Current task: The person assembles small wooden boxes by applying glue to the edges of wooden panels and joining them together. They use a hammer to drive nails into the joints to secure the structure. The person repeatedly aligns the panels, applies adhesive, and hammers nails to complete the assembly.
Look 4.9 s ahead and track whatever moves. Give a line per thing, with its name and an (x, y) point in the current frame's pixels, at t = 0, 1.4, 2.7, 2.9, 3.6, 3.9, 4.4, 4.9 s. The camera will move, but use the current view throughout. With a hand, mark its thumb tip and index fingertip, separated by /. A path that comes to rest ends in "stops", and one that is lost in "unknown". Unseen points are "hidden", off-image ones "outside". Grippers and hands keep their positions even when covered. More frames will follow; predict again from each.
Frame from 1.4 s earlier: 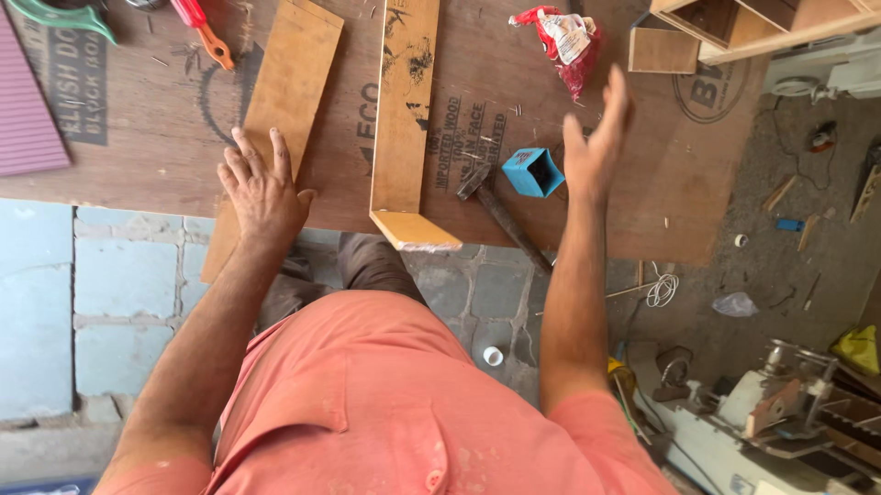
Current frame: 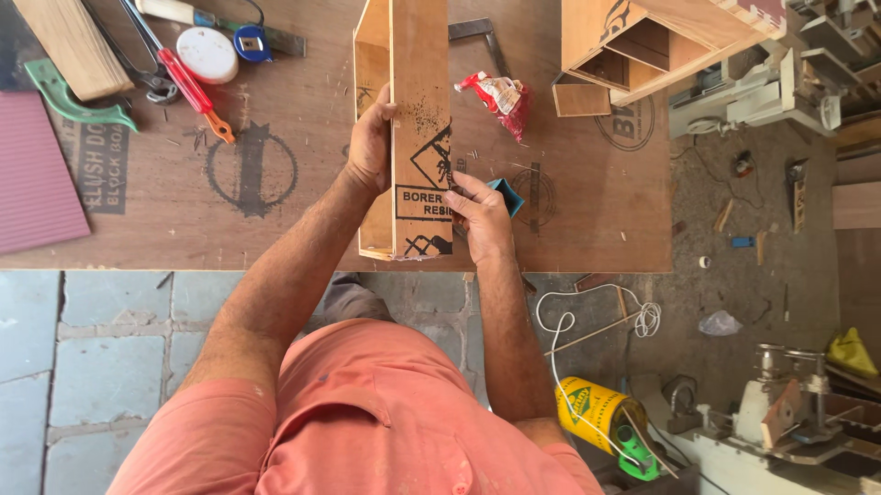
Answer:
plywood panel with black print: (420, 127) (413, 166) (401, 189) (399, 194) (392, 204) (389, 208) (389, 201) (387, 196)
left hand: (396, 108)/(417, 77) (386, 258)/(385, 219) (371, 225)/(368, 212) (369, 224)/(363, 215) (365, 217)/(367, 207) (362, 218)/(368, 215) (363, 217)/(363, 210) (358, 235)/(358, 210)
right hand: (449, 195)/(448, 174) (440, 176)/(436, 160) (425, 228)/(426, 203) (426, 228)/(431, 207) (415, 221)/(419, 209) (413, 221)/(417, 212) (408, 222)/(409, 207) (407, 223)/(408, 208)

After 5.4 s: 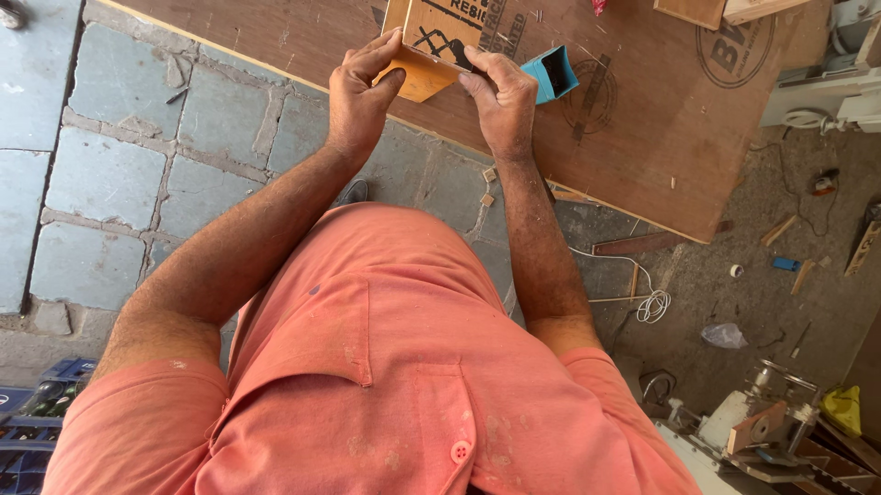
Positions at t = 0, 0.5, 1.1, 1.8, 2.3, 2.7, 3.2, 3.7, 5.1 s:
plywood panel with black print: (446, 25) (443, 34) (443, 36) (466, 30) (476, 33) (482, 37) (480, 52) (476, 52) (461, 49)
small metal nail: hidden hidden hidden hidden hidden (584, 93) (509, 144) hidden hidden
left hand: (400, 73)/(402, 33) (398, 56)/(400, 35) (413, 34)/(408, 26) (437, 40)/(421, 22) (451, 53)/(444, 19) (455, 56)/(448, 21) (453, 64)/(445, 34) (466, 50)/(463, 48) (464, 56)/(461, 48)
right hand: (460, 73)/(467, 48) (460, 76)/(466, 53) (461, 76)/(467, 53) (583, 84)/(576, 74) (583, 77)/(581, 78) (605, 83)/(604, 84) (518, 118)/(519, 119) (485, 71)/(493, 54) (464, 49)/(475, 15)

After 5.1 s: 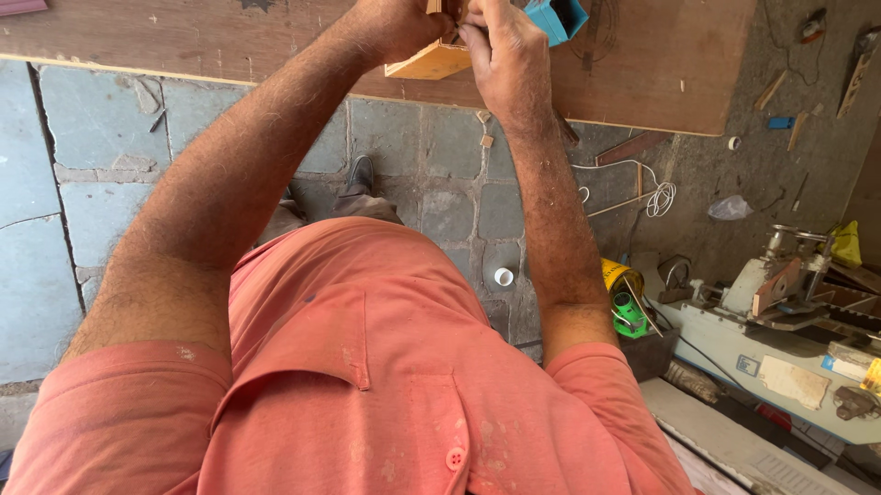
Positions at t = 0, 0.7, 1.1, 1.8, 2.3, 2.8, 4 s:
plywood panel with black print: (453, 19) (456, 6) (462, 9) outside outside outside hidden
hammer with wooden handle: (562, 125) (562, 125) (562, 125) (517, 69) (574, 88) (544, 88) (535, 96)
left hand: (458, 27)/(452, 18) (447, 32)/(453, 0) (450, 38)/outside (449, 31)/(456, 2) (447, 28)/(452, 5) (450, 31)/(453, 12) unknown
right hand: (461, 24)/outside (461, 25)/(472, 1) (460, 28)/outside (511, 92)/(529, 73) (560, 119)/(590, 74) (535, 118)/(555, 70) (527, 124)/(545, 77)

